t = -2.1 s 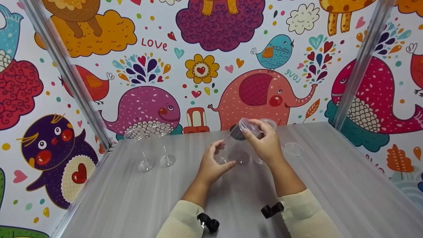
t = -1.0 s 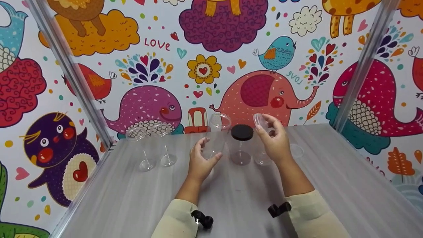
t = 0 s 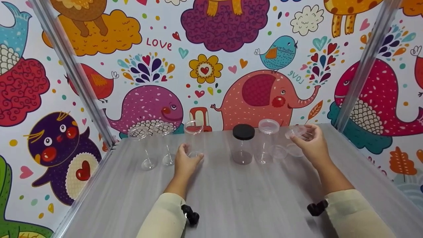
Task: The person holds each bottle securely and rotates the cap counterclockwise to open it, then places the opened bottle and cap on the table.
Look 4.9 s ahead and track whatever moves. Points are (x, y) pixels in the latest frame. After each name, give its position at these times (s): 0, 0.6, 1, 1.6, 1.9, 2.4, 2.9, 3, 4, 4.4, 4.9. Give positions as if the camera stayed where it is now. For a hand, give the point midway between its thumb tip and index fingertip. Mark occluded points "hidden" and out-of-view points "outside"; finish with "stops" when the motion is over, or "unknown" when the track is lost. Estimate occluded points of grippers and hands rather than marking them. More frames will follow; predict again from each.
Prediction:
clear plastic cap: (297, 133) (313, 147) (314, 149) (314, 151) stops
left hand: (195, 152) (192, 154) (190, 154) (187, 154) (186, 155) (196, 154) (215, 156) (218, 156) (238, 154) stops
right hand: (298, 132) (315, 146) (316, 153) (316, 155) (317, 150) (311, 141) (299, 137) (298, 136) (285, 134) stops

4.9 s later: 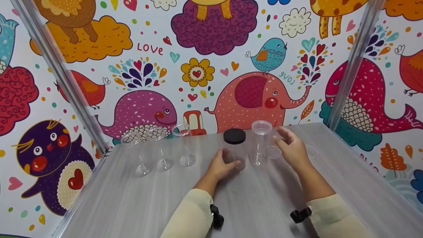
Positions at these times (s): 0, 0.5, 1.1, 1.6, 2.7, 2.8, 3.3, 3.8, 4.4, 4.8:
wide clear plastic jar: (234, 153) (229, 155) (225, 152) (223, 149) (224, 152) stops
left hand: (232, 157) (225, 158) (222, 157) (222, 154) (222, 157) stops
right hand: (276, 133) (270, 131) (247, 133) (235, 132) (231, 139) (231, 140) (232, 140) (231, 139) stops

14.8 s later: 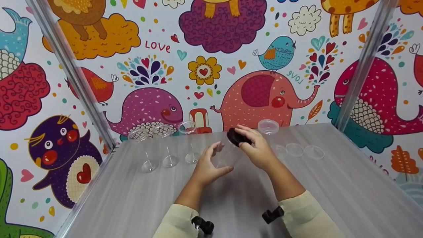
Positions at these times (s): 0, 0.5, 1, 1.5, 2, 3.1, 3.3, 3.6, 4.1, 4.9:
wide clear plastic jar: (227, 152) (227, 152) (227, 152) (228, 153) (228, 153) (219, 147) (217, 145) stops
black lid with white liner: (239, 138) (239, 137) (239, 138) (240, 138) (240, 138) (249, 135) (258, 138) (272, 143) (297, 149) (311, 164)
left hand: (228, 157) (227, 157) (227, 157) (228, 158) (228, 158) (218, 155) (215, 153) stops
right hand: (237, 139) (235, 138) (237, 139) (235, 138) (235, 139) (249, 137) (256, 138) (271, 143) (295, 146) (311, 165)

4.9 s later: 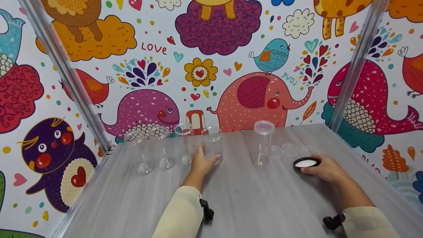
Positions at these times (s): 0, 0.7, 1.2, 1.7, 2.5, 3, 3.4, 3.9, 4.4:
clear bottle with translucent cap: (262, 143) (262, 143) (262, 143) (262, 143) (263, 142) (259, 144) (249, 148) (234, 152) (225, 150)
left hand: (211, 152) (208, 153) (207, 152) (206, 153) (208, 156) (211, 157) (213, 159) (215, 162) (215, 163)
right hand: (306, 165) (310, 172) (307, 160) (290, 144) (271, 134) (262, 134) (253, 136) (244, 138) (236, 138)

